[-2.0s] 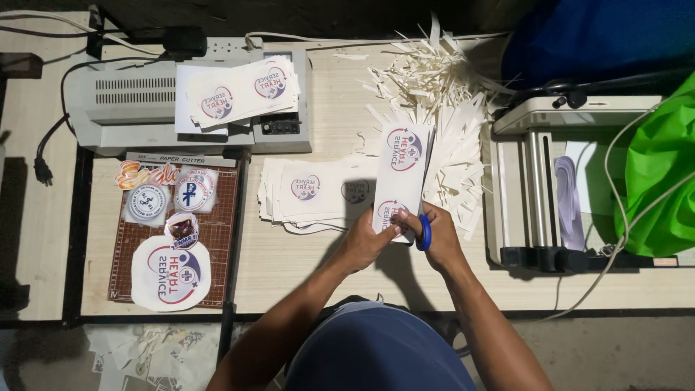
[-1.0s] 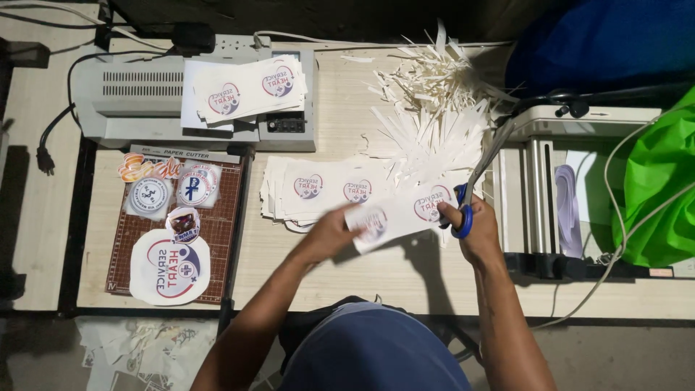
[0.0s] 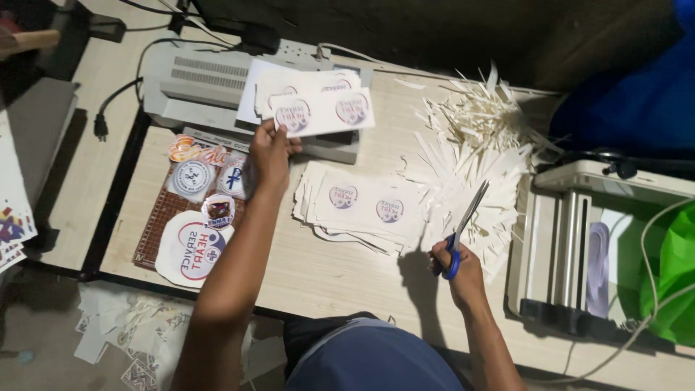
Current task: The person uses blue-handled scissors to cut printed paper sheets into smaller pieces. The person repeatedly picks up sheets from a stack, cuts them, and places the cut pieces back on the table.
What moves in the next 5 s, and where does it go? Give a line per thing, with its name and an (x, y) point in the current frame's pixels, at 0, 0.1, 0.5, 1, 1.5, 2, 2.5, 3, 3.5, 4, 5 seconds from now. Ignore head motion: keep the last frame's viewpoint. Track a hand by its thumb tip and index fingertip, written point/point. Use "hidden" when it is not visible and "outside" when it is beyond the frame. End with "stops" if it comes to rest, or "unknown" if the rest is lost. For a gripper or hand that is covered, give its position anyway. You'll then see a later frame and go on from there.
blue-handled scissors: (458, 235) (454, 235) (450, 236) (436, 242) (433, 248) (450, 236) (457, 223) (415, 249) (406, 251) (412, 248) (450, 250)
paper sheet with two heart logos: (321, 112) (313, 99) (313, 95) (316, 106) stops
paper sheet with two heart logos: (366, 203) (366, 203) (366, 203) (366, 203) (370, 206) (374, 225) (376, 223) (341, 199) (352, 192) (361, 188) (411, 202)
left hand: (283, 127)/(283, 123) (277, 113)/(277, 109) (274, 105)/(266, 99) (339, 198)/(326, 185) (338, 201)/(327, 190) (328, 213)/(327, 210) (373, 248)/(371, 225) (387, 207)/(385, 199) (399, 199)/(396, 192) (408, 197)/(407, 191) (447, 226)/(439, 228)
right hand: (437, 249)/(435, 250) (434, 249)/(432, 250) (429, 248)/(428, 251) (417, 257)/(415, 259) (415, 263)/(414, 265) (429, 243)/(429, 245) (427, 236)/(435, 243) (395, 269)/(398, 263) (387, 272)/(391, 271) (394, 264)/(400, 273) (427, 262)/(429, 272)

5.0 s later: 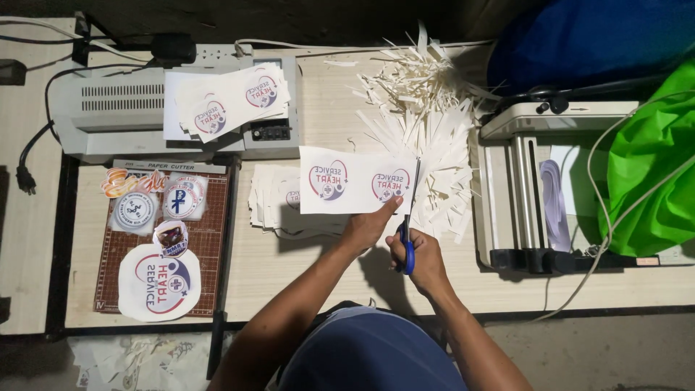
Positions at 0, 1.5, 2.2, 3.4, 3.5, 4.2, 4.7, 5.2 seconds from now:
blue-handled scissors: (408, 222) (366, 236) (368, 229) (376, 219) (379, 217) (386, 216) (402, 215) (410, 210)
paper sheet with two heart logos: (358, 182) (322, 133) (327, 135) (346, 157) (354, 161) (358, 173) (375, 188) (386, 191)
left hand: (399, 199)/(395, 201) (335, 186)/(329, 176) (340, 185)/(333, 174) (355, 204)/(349, 194) (358, 210)/(352, 199) (362, 220)/(359, 207) (375, 232)/(370, 218) (386, 233)/(379, 221)
right hand: (388, 239)/(393, 248) (352, 262)/(356, 260) (354, 252)/(361, 259) (358, 240)/(365, 247) (361, 237)/(367, 244) (365, 229)/(367, 236) (381, 218)/(377, 218) (388, 215)/(387, 221)

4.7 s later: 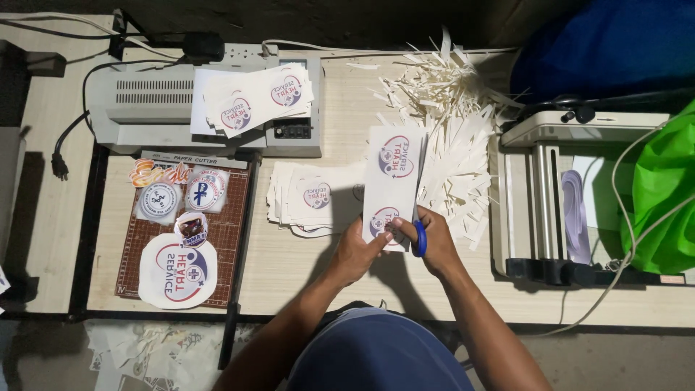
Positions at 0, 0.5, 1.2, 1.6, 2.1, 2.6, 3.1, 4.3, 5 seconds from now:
blue-handled scissors: (417, 217) (425, 213) (480, 183) (453, 193) (394, 223) (379, 236) (381, 231) (436, 220) (401, 221)
paper sheet with two heart logos: (391, 190) (402, 193) (407, 221) (371, 194) (319, 191) (317, 190) (319, 187) (377, 182) (354, 156)
left hand: (390, 233)/(384, 219) (400, 235)/(393, 223) (377, 256)/(377, 223) (319, 198)/(346, 192) (360, 195)/(359, 186) (359, 191)/(355, 184) (362, 188)/(359, 181) (404, 211)/(401, 205) (367, 196)/(362, 186)
right hand: (396, 220)/(392, 220) (403, 217)/(401, 223) (449, 201)/(455, 193) (425, 209)/(429, 208) (377, 247)/(380, 244) (364, 262)/(368, 262) (367, 254)/(374, 261) (418, 231)/(415, 233) (384, 243)/(385, 239)

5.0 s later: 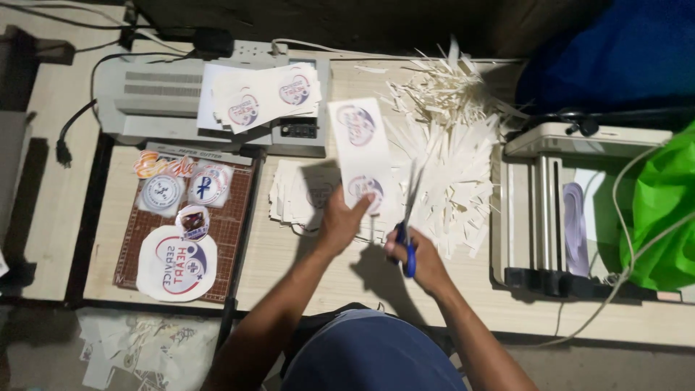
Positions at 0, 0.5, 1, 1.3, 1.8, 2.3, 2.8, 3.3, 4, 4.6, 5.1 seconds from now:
blue-handled scissors: (405, 224) (383, 237) (385, 233) (387, 233) (391, 226) (392, 226) (402, 219) (403, 221) (423, 221) (476, 194) (443, 199)
paper sheet with two heart logos: (362, 157) (352, 147) (355, 146) (362, 149) (369, 164) (370, 165) (381, 184) (382, 185) (403, 203) (406, 225) (367, 204)
left hand: (373, 197)/(368, 187) (363, 186)/(360, 173) (366, 187)/(363, 173) (367, 188)/(365, 175) (374, 205)/(371, 191) (376, 206)/(373, 190) (383, 222)/(381, 204) (384, 224)/(382, 207) (399, 240)/(401, 222) (383, 258)/(386, 215) (332, 205)/(332, 199)
right hand: (388, 245)/(389, 241) (368, 263)/(371, 263) (370, 256)/(375, 263) (371, 256)/(376, 263) (374, 247)/(377, 252) (373, 246)/(380, 254) (382, 234)/(382, 240) (382, 233)/(387, 245) (402, 225)/(400, 230) (446, 207)/(449, 204) (416, 215)/(422, 214)

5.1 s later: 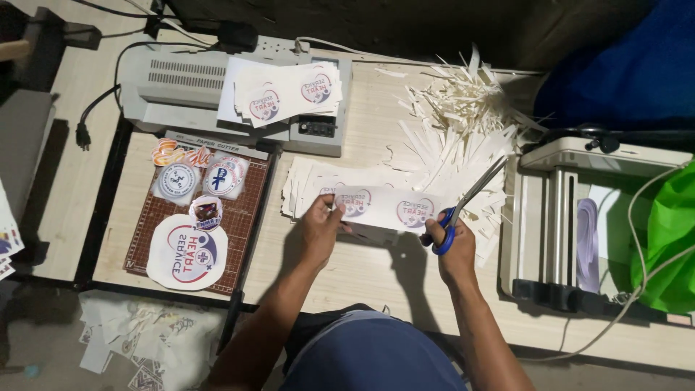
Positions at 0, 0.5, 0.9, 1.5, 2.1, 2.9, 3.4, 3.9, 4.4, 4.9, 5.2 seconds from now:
blue-handled scissors: (457, 209) (444, 215) (438, 216) (426, 224) (430, 224) (434, 199) (412, 221) (424, 228) (418, 228) (377, 257) (359, 258)
paper sheet with two heart logos: (382, 207) (277, 82) (280, 76) (186, 127) stops
paper sheet with two heart logos: (353, 182) (353, 182) (353, 182) (353, 182) (367, 191) (377, 206) (335, 239) (334, 252) (313, 262) (239, 246) (222, 242)
left hand: (346, 207)/(346, 201) (252, 102)/(250, 99) (252, 95)/(242, 90) (329, 187)/(315, 166) (330, 186)/(326, 182) (325, 293)/(332, 306) unknown
right hand: (429, 222)/(435, 221) (421, 228)/(420, 231) (416, 230)/(416, 231) (407, 238)/(406, 242) (412, 237)/(410, 241) (415, 207)/(420, 211) (389, 236)/(392, 240) (399, 242)/(402, 245) (391, 243)/(395, 246) (353, 280)/(358, 272) (336, 281)/(343, 278)

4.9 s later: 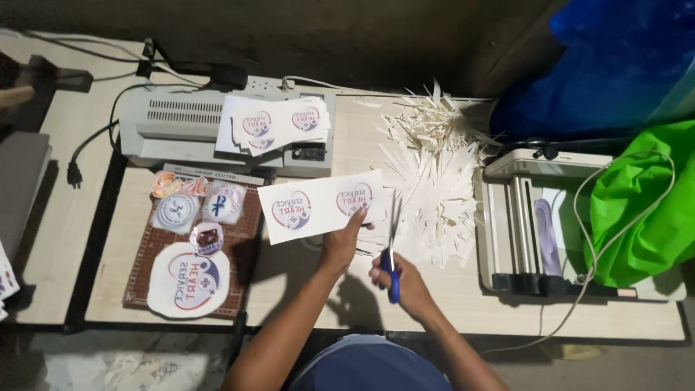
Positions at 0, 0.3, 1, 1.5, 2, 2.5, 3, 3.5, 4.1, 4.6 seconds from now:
blue-handled scissors: (391, 250) (375, 251) (382, 263) (413, 244) (411, 235) (417, 217) (409, 206) (442, 180) (405, 175) (444, 184)
paper sheet with two heart logos: (323, 204) (323, 201) (332, 201) (356, 208) (366, 196) (352, 190) (353, 192) (391, 217) (383, 213) (386, 188)
left hand: (364, 209)/(364, 203) (361, 208)/(362, 201) (373, 217)/(372, 205) (398, 229)/(395, 222) (399, 216)/(400, 213) (383, 206)/(383, 203) (378, 212)/(379, 207) (377, 242)/(388, 225) (427, 230)/(422, 209) (416, 236)/(424, 233)
right hand: (372, 272)/(374, 266) (357, 273)/(362, 272) (363, 279)/(368, 287) (395, 262)/(398, 271) (395, 247)/(399, 260) (397, 223)/(397, 228) (388, 218)/(392, 222) (420, 188)/(429, 184) (409, 195)/(412, 191) (422, 190)/(428, 194)

